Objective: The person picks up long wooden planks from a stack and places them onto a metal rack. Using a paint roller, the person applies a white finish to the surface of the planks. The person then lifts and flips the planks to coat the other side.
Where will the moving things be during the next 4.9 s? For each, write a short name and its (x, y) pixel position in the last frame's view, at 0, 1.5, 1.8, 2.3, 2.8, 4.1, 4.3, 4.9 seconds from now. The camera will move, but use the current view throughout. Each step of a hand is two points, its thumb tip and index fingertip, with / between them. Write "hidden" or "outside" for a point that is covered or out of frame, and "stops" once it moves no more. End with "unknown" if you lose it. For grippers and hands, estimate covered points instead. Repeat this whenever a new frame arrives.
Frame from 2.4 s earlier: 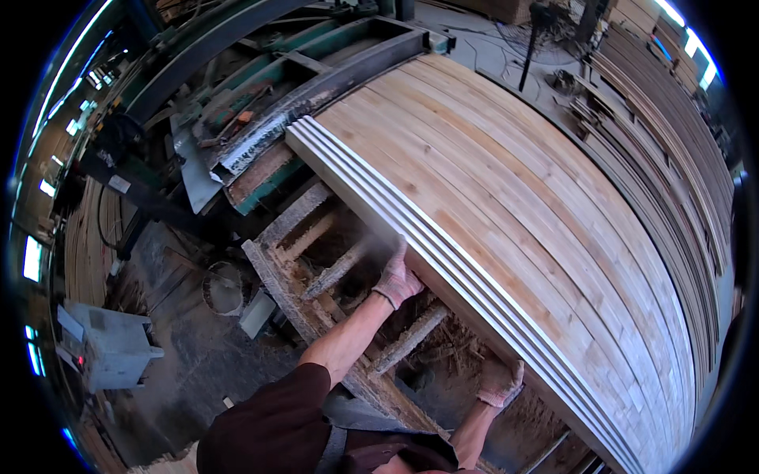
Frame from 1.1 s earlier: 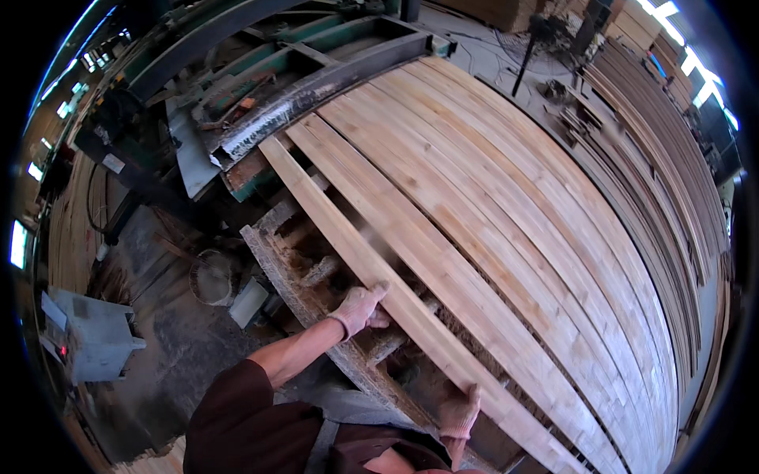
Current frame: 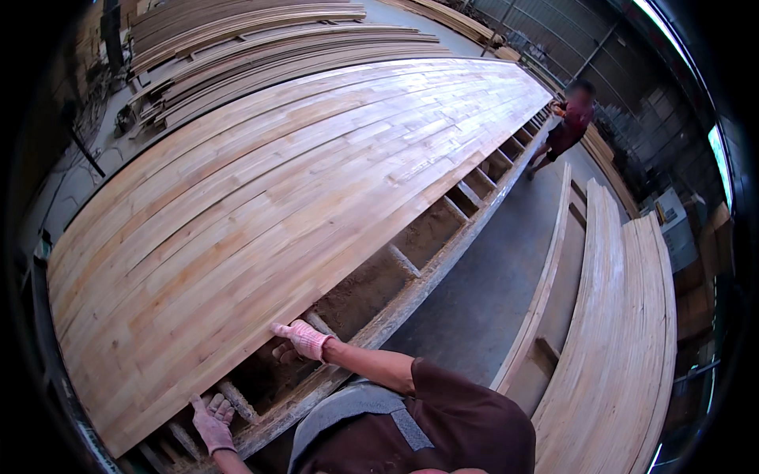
bundle of long wooden planks: (318, 263) (260, 390) stops
left hand: (189, 397)/(207, 396) outside outside (425, 473)/(428, 467) outside (433, 460)/(432, 448) (431, 465)/(429, 453) outside
right hand: (271, 327)/(269, 333) (260, 389)/(244, 368) (292, 473)/(276, 466) (325, 394)/(317, 388) (306, 431)/(313, 426) (331, 437)/(332, 430) (320, 435)/(322, 429) (333, 441)/(333, 432)

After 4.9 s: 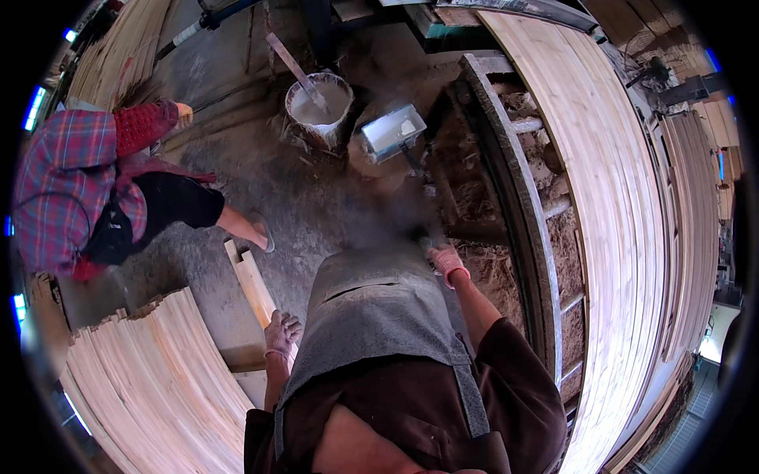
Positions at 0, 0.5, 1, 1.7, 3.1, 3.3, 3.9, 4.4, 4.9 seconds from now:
left hand: (282, 308)/(282, 322) (292, 316)/(304, 320) (297, 314)/(306, 323) (252, 293)/(261, 299) (364, 312)/(360, 312) (359, 298)/(354, 304) (378, 244)/(378, 254) (427, 230)/(431, 224) (437, 232)/(433, 229)
right hand: (429, 248)/(431, 252) (421, 244)/(424, 249) (420, 233)/(425, 235) (422, 279)/(421, 289) (347, 336)/(345, 339) (389, 308)/(384, 302) (445, 281)/(439, 285) (454, 240)/(452, 237) (450, 244)/(453, 246)

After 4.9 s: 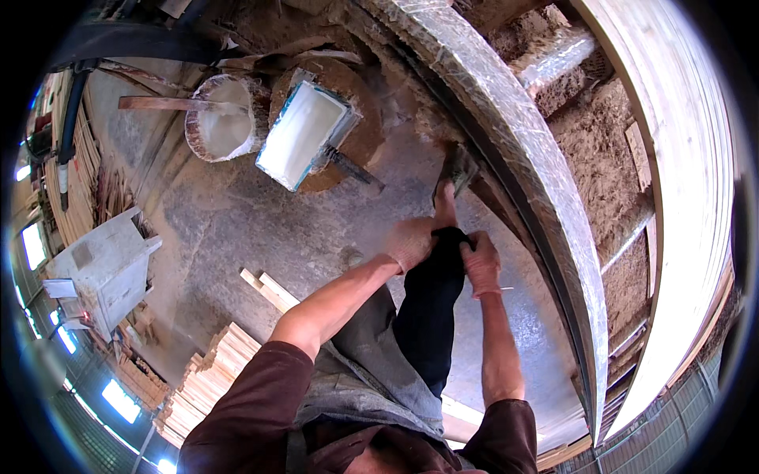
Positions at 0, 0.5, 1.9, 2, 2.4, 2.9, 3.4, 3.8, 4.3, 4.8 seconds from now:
left hand: (437, 240)/(432, 231) (433, 250)/(423, 249) (288, 314)/(290, 306) (268, 299)/(270, 292) (274, 321)/(281, 325) (353, 365)/(357, 364) (342, 386)/(349, 381) (269, 381)/(276, 380) (273, 375)/(284, 369) (277, 361)/(284, 357)
right hand: (462, 243)/(468, 241) (462, 261)/(470, 259) (438, 343)/(441, 339) (435, 340)/(440, 339) (445, 340)/(449, 331) (442, 313)/(447, 299) (437, 330)/(442, 317) (405, 323)/(408, 314) (278, 282)/(291, 272) (160, 267)/(162, 261)

